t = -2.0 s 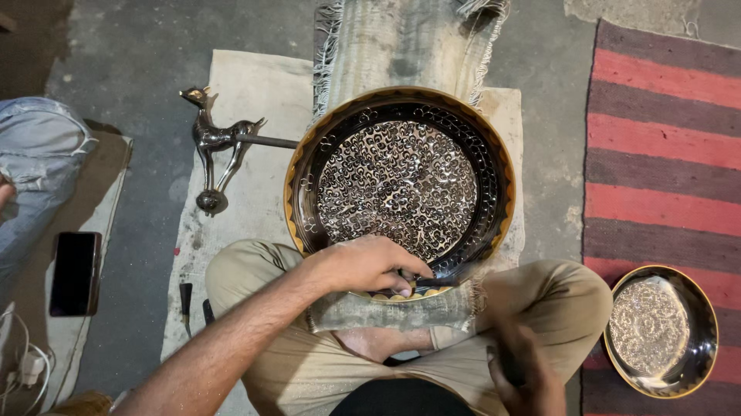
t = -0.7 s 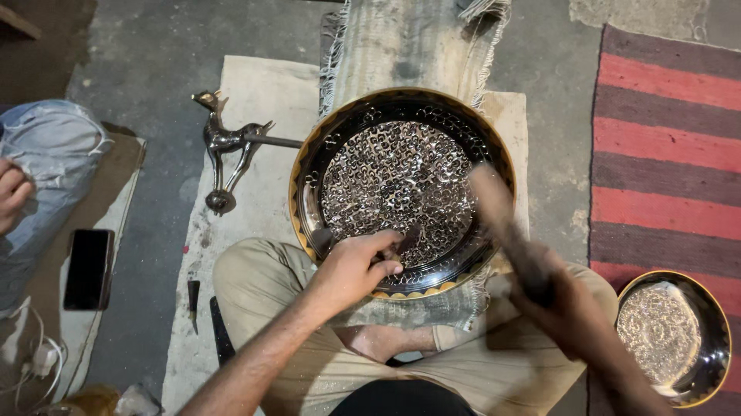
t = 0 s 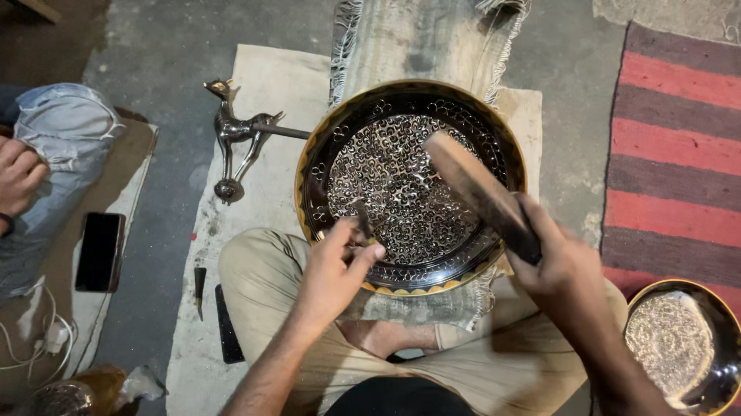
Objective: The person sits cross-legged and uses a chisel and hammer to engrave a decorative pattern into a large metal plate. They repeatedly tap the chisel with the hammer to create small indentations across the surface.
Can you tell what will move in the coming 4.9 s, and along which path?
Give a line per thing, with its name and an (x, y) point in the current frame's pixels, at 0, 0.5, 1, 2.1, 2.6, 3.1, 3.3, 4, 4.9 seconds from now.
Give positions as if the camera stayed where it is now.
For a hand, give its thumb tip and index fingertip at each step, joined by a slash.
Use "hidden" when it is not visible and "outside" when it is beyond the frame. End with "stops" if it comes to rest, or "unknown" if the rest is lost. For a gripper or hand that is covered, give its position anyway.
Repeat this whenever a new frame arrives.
small dark chisel: (365, 224) (422, 248) (437, 249) (447, 273) (443, 262) (440, 254) (419, 250) (441, 273) (439, 261)
wooden mallet stick: (489, 201) (544, 241) (537, 256) (523, 321) (539, 337) (559, 280) (546, 242) (555, 317) (516, 303)
left hand: (382, 249)/(370, 228) (427, 269)/(425, 236) (434, 274)/(441, 242) (427, 288)/(453, 267) (430, 281)/(449, 255) (425, 275)/(440, 251) (422, 267)/(427, 238) (421, 290)/(444, 268) (422, 280)/(443, 256)
right hand: (508, 247)/(522, 194) (537, 291)/(566, 241) (536, 310)/(561, 254) (529, 367)/(553, 327) (518, 369)/(557, 336) (524, 326)/(540, 297) (531, 299)/(549, 261) (534, 357)/(553, 305) (515, 353)/(544, 308)

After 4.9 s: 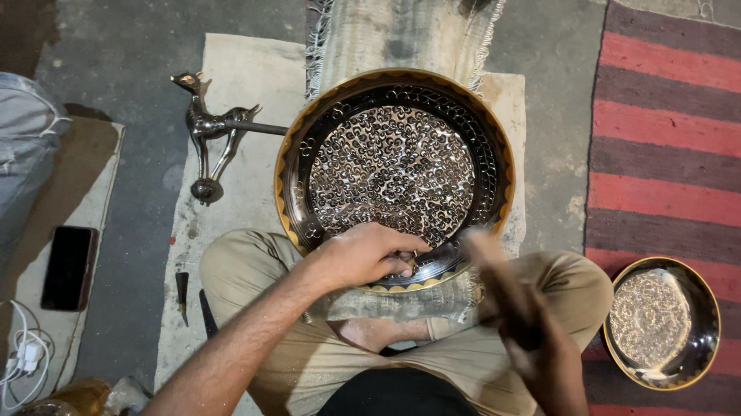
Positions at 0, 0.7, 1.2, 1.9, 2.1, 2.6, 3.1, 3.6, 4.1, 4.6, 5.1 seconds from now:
small dark chisel: (428, 253) (387, 234) (348, 222) (440, 251) (440, 253) (447, 264) (444, 271) (441, 277) (439, 275) (431, 274) (429, 274)
wooden mallet stick: (505, 289) (483, 221) (526, 151) (542, 282) (517, 282) (548, 315) (537, 320) (505, 322) (508, 325) (519, 328) (485, 315)
left hand: (412, 273)/(431, 247) (392, 259)/(386, 231) (364, 253)/(351, 230) (429, 272)/(448, 243) (434, 274)/(452, 246) (432, 281)/(456, 258) (425, 284)/(452, 263) (419, 286)/(448, 272) (416, 285)/(441, 272) (412, 286)/(436, 270) (405, 283)/(426, 272)
right hand: (505, 337)/(532, 293) (523, 260)/(506, 207) (505, 201)/(550, 164) (515, 325)/(535, 305) (527, 325)/(544, 293) (518, 340)/(540, 317) (505, 344)/(530, 319) (492, 349)/(521, 322) (495, 344)/(519, 323) (489, 345)/(510, 325) (483, 346)/(505, 323)

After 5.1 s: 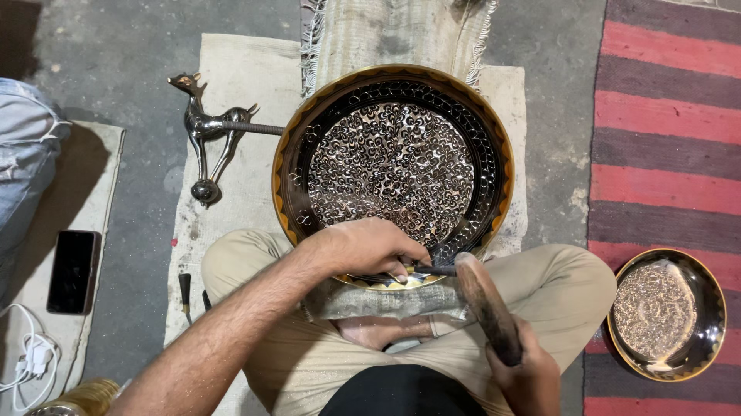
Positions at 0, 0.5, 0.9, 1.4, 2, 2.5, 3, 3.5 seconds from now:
small dark chisel: (431, 270) (423, 270) (387, 220) (371, 238) (370, 236) (396, 222) (427, 244) (419, 235)
wooden mallet stick: (489, 310) (526, 319) (521, 295) (482, 219) (486, 185) (514, 232) (513, 274) (521, 230)
left hand: (406, 280)/(427, 269) (403, 280)/(422, 266) (397, 240)/(390, 208) (393, 246)/(372, 242) (398, 246)/(373, 241) (406, 252)/(399, 218) (420, 262)/(435, 234) (417, 255)/(424, 225)
right hand: (487, 341)/(508, 318) (487, 342)/(508, 320) (505, 334)/(528, 303) (530, 255)/(525, 215) (503, 194)/(476, 164) (530, 281)/(536, 233) (508, 314)/(537, 280) (529, 281)/(538, 228)

